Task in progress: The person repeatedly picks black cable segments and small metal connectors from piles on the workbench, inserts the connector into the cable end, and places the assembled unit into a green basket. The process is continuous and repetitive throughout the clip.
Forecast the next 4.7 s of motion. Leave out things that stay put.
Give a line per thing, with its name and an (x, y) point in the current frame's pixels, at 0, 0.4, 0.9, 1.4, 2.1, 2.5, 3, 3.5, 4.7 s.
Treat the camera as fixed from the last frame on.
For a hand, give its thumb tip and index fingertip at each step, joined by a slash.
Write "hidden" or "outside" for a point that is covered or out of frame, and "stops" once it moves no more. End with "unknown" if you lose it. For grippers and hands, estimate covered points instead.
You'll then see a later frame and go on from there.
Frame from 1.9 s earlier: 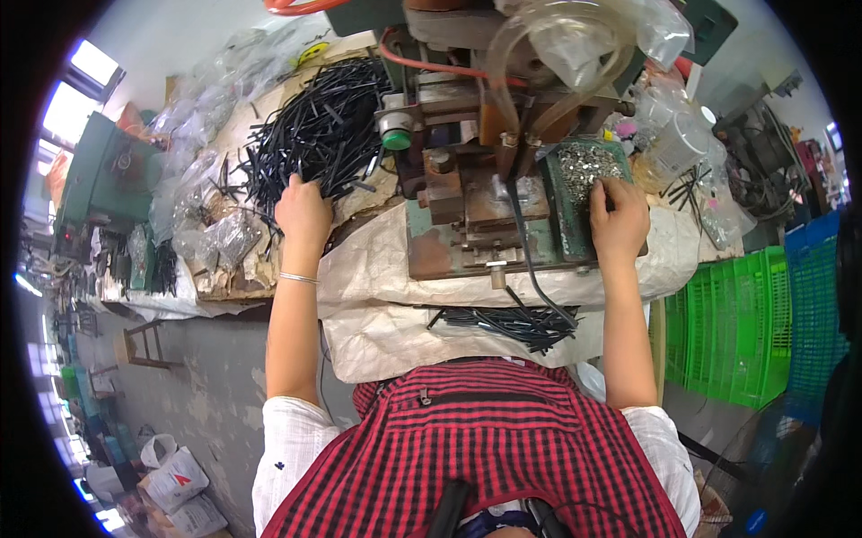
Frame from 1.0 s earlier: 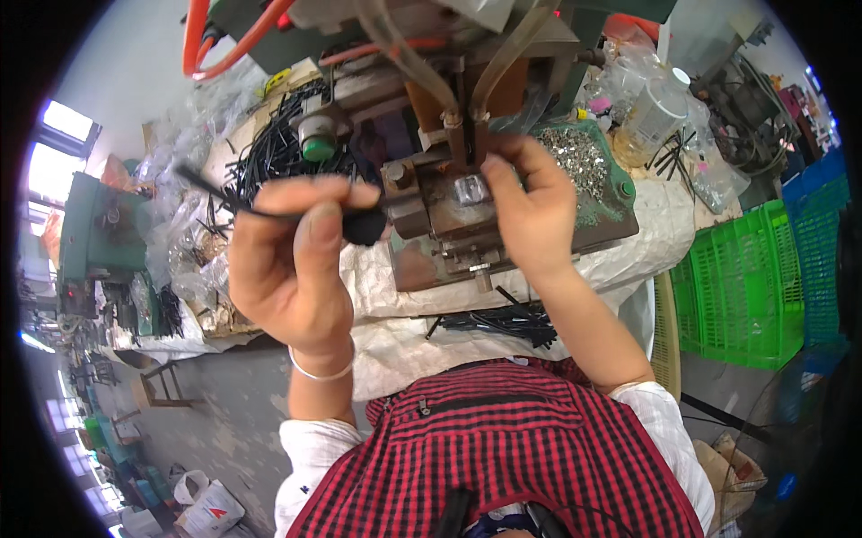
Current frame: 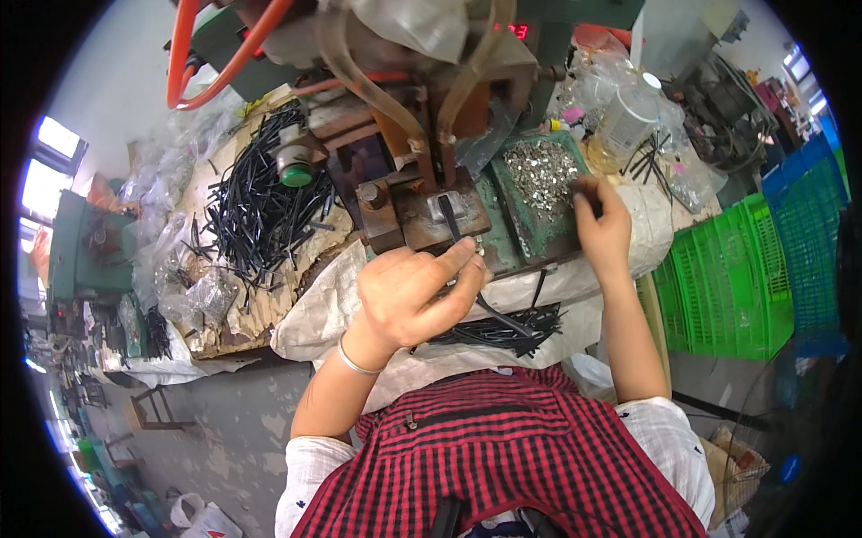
black cable segment: hidden hidden hidden (295, 209) (461, 268) (471, 285) (477, 279) (477, 279) hidden
black cable segment: hidden hidden hidden hidden hidden hidden hidden (280, 209) (474, 282)
left hand: (469, 267)/(473, 268) (455, 341)/(470, 334) (271, 273)/(274, 260) (299, 212)/(298, 208) (454, 262)/(464, 255) (466, 280)/(475, 275) (287, 206)/(287, 203) (295, 207)/(287, 208) (481, 289)/(481, 282)
right hand: (578, 201)/(577, 186) (561, 216)/(565, 213) (565, 201)/(564, 193) (492, 196)/(496, 169) (538, 181)/(548, 140) (544, 218)/(552, 211) (544, 197)/(545, 188) (528, 211)/(526, 196) (563, 221)/(568, 214)

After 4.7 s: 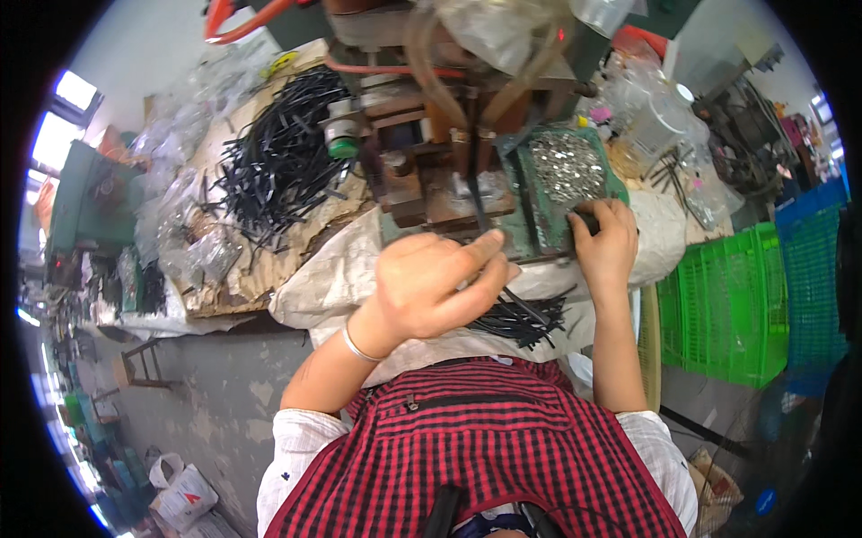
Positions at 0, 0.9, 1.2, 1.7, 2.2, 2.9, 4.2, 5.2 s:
black cable segment: hidden hidden (331, 184) (454, 223) (483, 262) (506, 257) hidden hidden
black cable segment: hidden hidden hidden hidden hidden hidden (491, 250) (514, 254)
left hand: (497, 272)/(500, 263) (320, 171)/(314, 168) (336, 186)/(332, 187) (470, 268)/(457, 265) (494, 251)/(491, 248) (301, 204)/(303, 207) (498, 238)/(498, 237) (262, 251)/(268, 236)
right hand: (582, 217)/(588, 211) (584, 223)/(585, 210) (493, 167)/(505, 144) (486, 183)/(500, 134) (592, 219)/(596, 206) (583, 200)/(586, 190) (562, 177)/(573, 162) (584, 169)/(587, 166)

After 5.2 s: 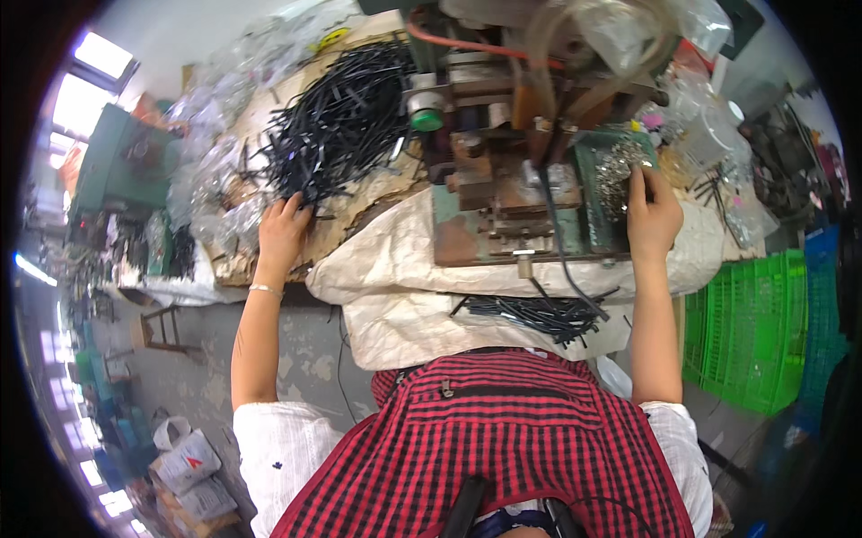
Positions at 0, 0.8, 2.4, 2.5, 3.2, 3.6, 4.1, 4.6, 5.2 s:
black cable segment: (560, 250) (532, 249) hidden hidden hidden hidden hidden hidden hidden
black cable segment: hidden (393, 181) (543, 254) (543, 254) hidden hidden hidden hidden hidden
black cable segment: hidden hidden hidden hidden hidden (544, 244) (573, 247) hidden hidden
left hand: (302, 224)/(309, 209) (407, 183)/(393, 174) (352, 174)/(356, 164) (362, 169)/(365, 161) (487, 234)/(472, 210) (568, 261)/(562, 250) (285, 167)/(272, 157) (335, 149)/(329, 146) (321, 176)/(324, 165)
right hand: (637, 173)/(639, 171) (551, 155)/(565, 124) (648, 206)/(649, 196) (643, 207)/(643, 196) (551, 177)/(570, 114) (627, 190)/(635, 179) (627, 171)/(631, 165) (648, 185)/(651, 172) (586, 155)/(609, 130)

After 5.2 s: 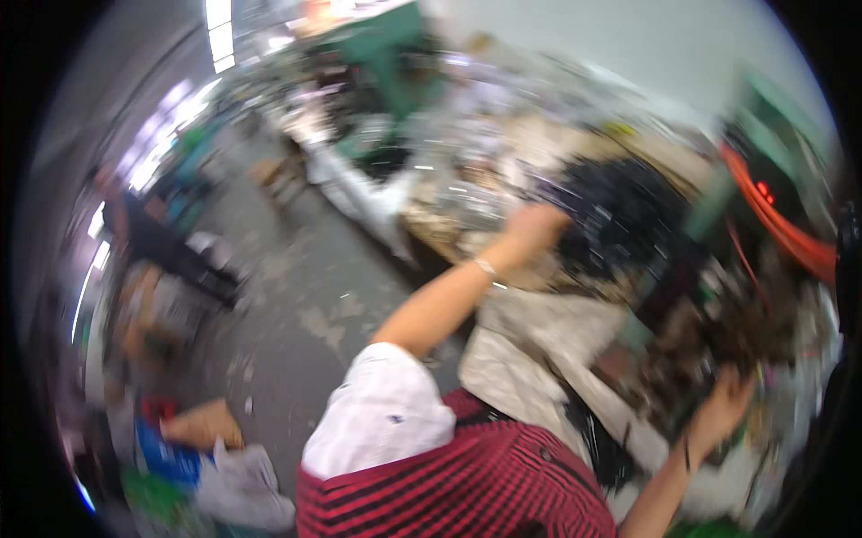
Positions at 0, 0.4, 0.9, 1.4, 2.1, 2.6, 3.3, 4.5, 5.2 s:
black cable segment: hidden (646, 417) (683, 410) (683, 413) (683, 413) (685, 396) hidden hidden hidden
black cable segment: hidden hidden hidden hidden (576, 232) (624, 274) (681, 409) (671, 408) hidden
black cable segment: hidden hidden hidden hidden hidden hidden hidden (616, 281) (701, 401)
left hand: (544, 226)/(551, 220) (669, 327)/(670, 366) (700, 378)/(698, 404) (609, 311)/(608, 305) (590, 224)/(592, 218) (639, 278)/(637, 273) (679, 413)/(683, 415) (612, 280)/(612, 276) (673, 414)/(680, 417)
right hand: (725, 364)/(745, 356) (708, 385)/(740, 345) (723, 398)/(732, 395) (730, 400)/(733, 402) (726, 419)/(730, 411) (715, 356)/(739, 336) (724, 403)/(730, 402) (717, 355)/(736, 341) (718, 403)/(730, 397)

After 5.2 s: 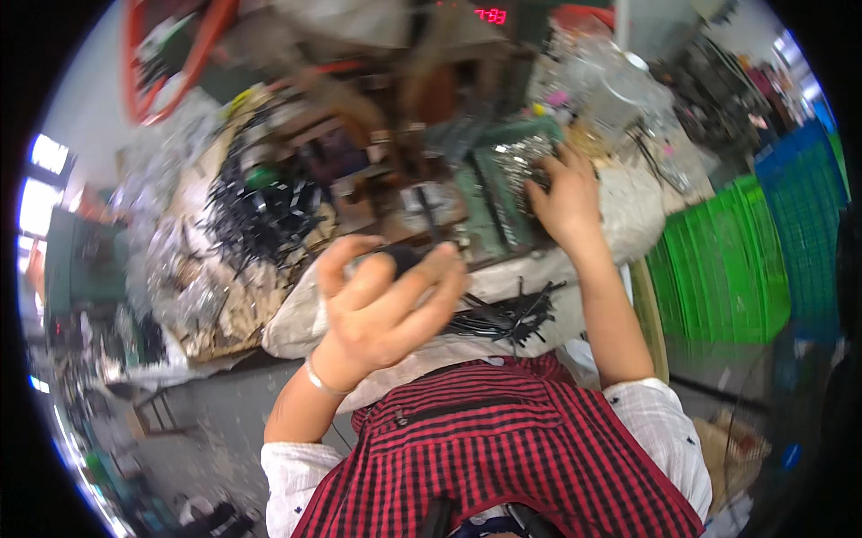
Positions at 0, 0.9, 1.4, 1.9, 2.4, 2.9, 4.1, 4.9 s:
black cable segment: (442, 249) (451, 264) (451, 264) (438, 269) hidden hidden hidden hidden
black cable segment: hidden hidden (207, 201) (356, 273) (426, 264) (480, 259) hidden hidden
black cable segment: hidden hidden hidden hidden hidden hidden (373, 251) (452, 262)
left hand: (450, 274)/(454, 274) (264, 222)/(268, 213) (235, 206)/(231, 203) (362, 266)/(356, 274) (447, 268)/(448, 272) (257, 234)/(253, 228) (374, 282)/(367, 291) (387, 276)/(390, 272)
right hand: (531, 183)/(537, 166) (531, 169)/(531, 158) (509, 187)/(508, 170) (428, 183)/(440, 139) (534, 182)/(540, 171) (552, 175)/(554, 164) (431, 186)/(442, 140) (557, 168)/(556, 165)

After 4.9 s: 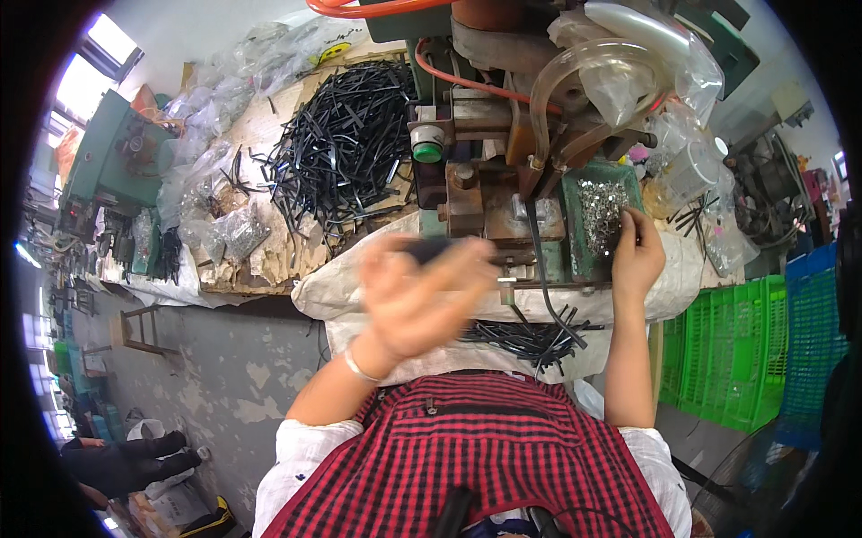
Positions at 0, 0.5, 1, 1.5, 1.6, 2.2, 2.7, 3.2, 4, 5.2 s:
black cable segment: hidden hidden (385, 198) (526, 261) (539, 260) (542, 278) (542, 278) (542, 278) hidden hidden
black cable segment: hidden hidden hidden hidden hidden hidden hidden (359, 180) (495, 244) (539, 259)
left hand: (469, 272)/(477, 269) (358, 195)/(357, 187) (364, 185)/(370, 187) (515, 298)/(515, 304) (529, 289)/(530, 291) (481, 265)/(485, 264) (390, 142)/(385, 140) (356, 181)/(357, 179) (486, 258)/(480, 248) (541, 281)/(546, 281)
right hand: (627, 217)/(626, 213) (621, 202)/(622, 193) (566, 202)/(576, 176) (543, 205)/(557, 161) (561, 213)/(565, 175) (607, 211)/(605, 202) (627, 226)/(627, 212) (563, 190)/(565, 169) (530, 195)/(548, 162) (642, 231)/(655, 208)

